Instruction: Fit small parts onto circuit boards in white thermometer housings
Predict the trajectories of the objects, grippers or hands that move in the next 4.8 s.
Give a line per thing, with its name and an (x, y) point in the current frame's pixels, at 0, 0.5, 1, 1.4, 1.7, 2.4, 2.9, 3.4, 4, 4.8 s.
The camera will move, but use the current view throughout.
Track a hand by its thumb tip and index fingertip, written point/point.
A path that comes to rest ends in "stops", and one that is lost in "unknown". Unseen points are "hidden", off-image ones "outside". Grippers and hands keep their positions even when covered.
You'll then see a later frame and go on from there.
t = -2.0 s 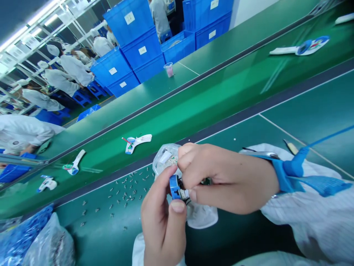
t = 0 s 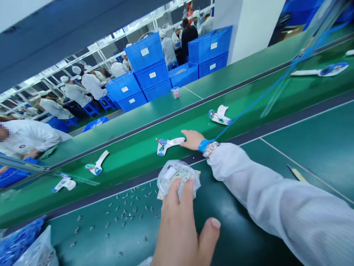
white thermometer housing with circuit board: (168, 144) (169, 155) (211, 235) (203, 234) (188, 213) (179, 192) (176, 191) (193, 208) (200, 207) (194, 204)
left hand: (208, 215)/(194, 181) (152, 184)/(151, 173) (199, 216)/(200, 222) (160, 204)/(176, 197) (161, 199)/(170, 188) (168, 186)/(170, 180) (168, 195)/(165, 183) (173, 201)/(172, 183) (182, 205)/(178, 186) (197, 206)/(178, 184)
right hand: (183, 138)/(185, 133) (181, 158)/(178, 154) (215, 203)/(195, 203) (212, 219)/(187, 212) (181, 170)/(170, 170) (176, 170)/(173, 182) (173, 174)/(181, 191) (187, 195)/(207, 207) (195, 197)/(223, 201) (195, 200)/(218, 204)

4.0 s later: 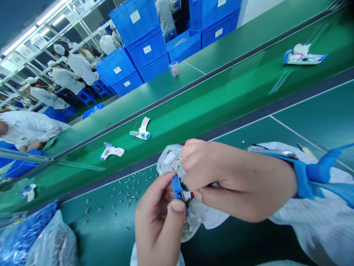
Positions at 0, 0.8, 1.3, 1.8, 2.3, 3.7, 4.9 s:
white thermometer housing with circuit board: hidden (193, 196) (194, 155) (345, 4) stops
white thermometer housing with circuit board: (142, 131) (142, 131) (142, 131) (142, 131) (152, 123) hidden (249, 69)
left hand: (180, 195)/(175, 175) (196, 193)/(176, 170) (190, 181)/(168, 155) (194, 186)/(186, 162) (167, 174)/(162, 161) (155, 181)/(135, 169) (175, 188)/(175, 172)
right hand: (195, 186)/(227, 190) (195, 187)/(220, 192) (190, 136)/(201, 143) (176, 120)/(178, 115) (171, 125)/(167, 120) (182, 160)/(184, 147) (179, 125)/(179, 119)

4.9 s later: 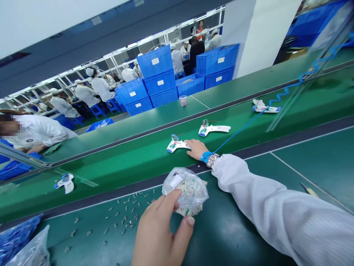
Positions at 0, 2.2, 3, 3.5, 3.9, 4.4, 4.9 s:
white thermometer housing with circuit board: (178, 145) (181, 207) (198, 220) (190, 208) (193, 198) (205, 208) (209, 218)
left hand: (185, 212)/(184, 194) (172, 193)/(158, 188) (198, 224)/(182, 203) (184, 202)/(171, 190) (185, 193)/(180, 182) (194, 200)/(184, 183) (199, 208)/(191, 186)
right hand: (186, 149)/(186, 143) (179, 172)/(177, 180) (179, 207)/(193, 212) (184, 189)/(194, 204) (187, 180)/(185, 190) (194, 189)/(205, 204) (203, 193)/(217, 213)

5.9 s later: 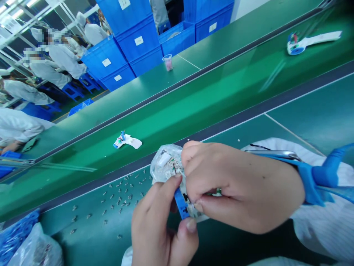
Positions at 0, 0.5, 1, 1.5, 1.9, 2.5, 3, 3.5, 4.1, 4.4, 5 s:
white thermometer housing with circuit board: (194, 207) (191, 202) (183, 192) (192, 134) (211, 107) stops
white thermometer housing with circuit board: (127, 141) (127, 141) (127, 141) (127, 141) (127, 141) (148, 137) (184, 232) hidden hidden hidden (151, 196)
left hand: (194, 211)/(183, 177) (190, 199)/(177, 177) (188, 191)/(169, 168) (187, 192)/(171, 159) (200, 203)/(198, 173) (132, 178)/(135, 170) (185, 193)/(191, 214) (165, 250)/(183, 204) (167, 184)/(156, 167) (171, 182)/(157, 167) (179, 198)/(171, 182)
right hand: (195, 193)/(221, 208) (195, 188)/(215, 204) (191, 184)/(202, 195) (194, 110)/(199, 119) (174, 117)/(176, 114) (175, 137)/(167, 129) (213, 180)/(192, 182) (218, 197)/(191, 192) (168, 172)/(169, 179) (164, 176)/(174, 184) (160, 180)/(172, 184)

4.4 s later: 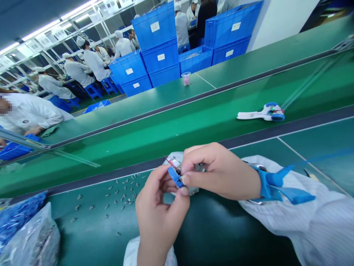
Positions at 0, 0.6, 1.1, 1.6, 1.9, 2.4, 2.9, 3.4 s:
white thermometer housing with circuit board: (185, 177) (182, 179) (169, 169) (182, 174) hidden (200, 181) (204, 178) (203, 179)
left hand: (184, 183)/(175, 165) (190, 198)/(188, 179) (174, 177)/(162, 164) (179, 175)/(173, 161) (179, 179)/(172, 161) (184, 185)/(178, 166) (188, 189)/(180, 165) (192, 196)/(185, 162)
right hand: (180, 174)/(189, 183) (173, 179)/(183, 185) (177, 160)/(176, 171) (179, 159)/(184, 175) (183, 168)/(194, 184) (193, 176)/(217, 192) (193, 175)/(224, 190) (197, 180)/(224, 192)

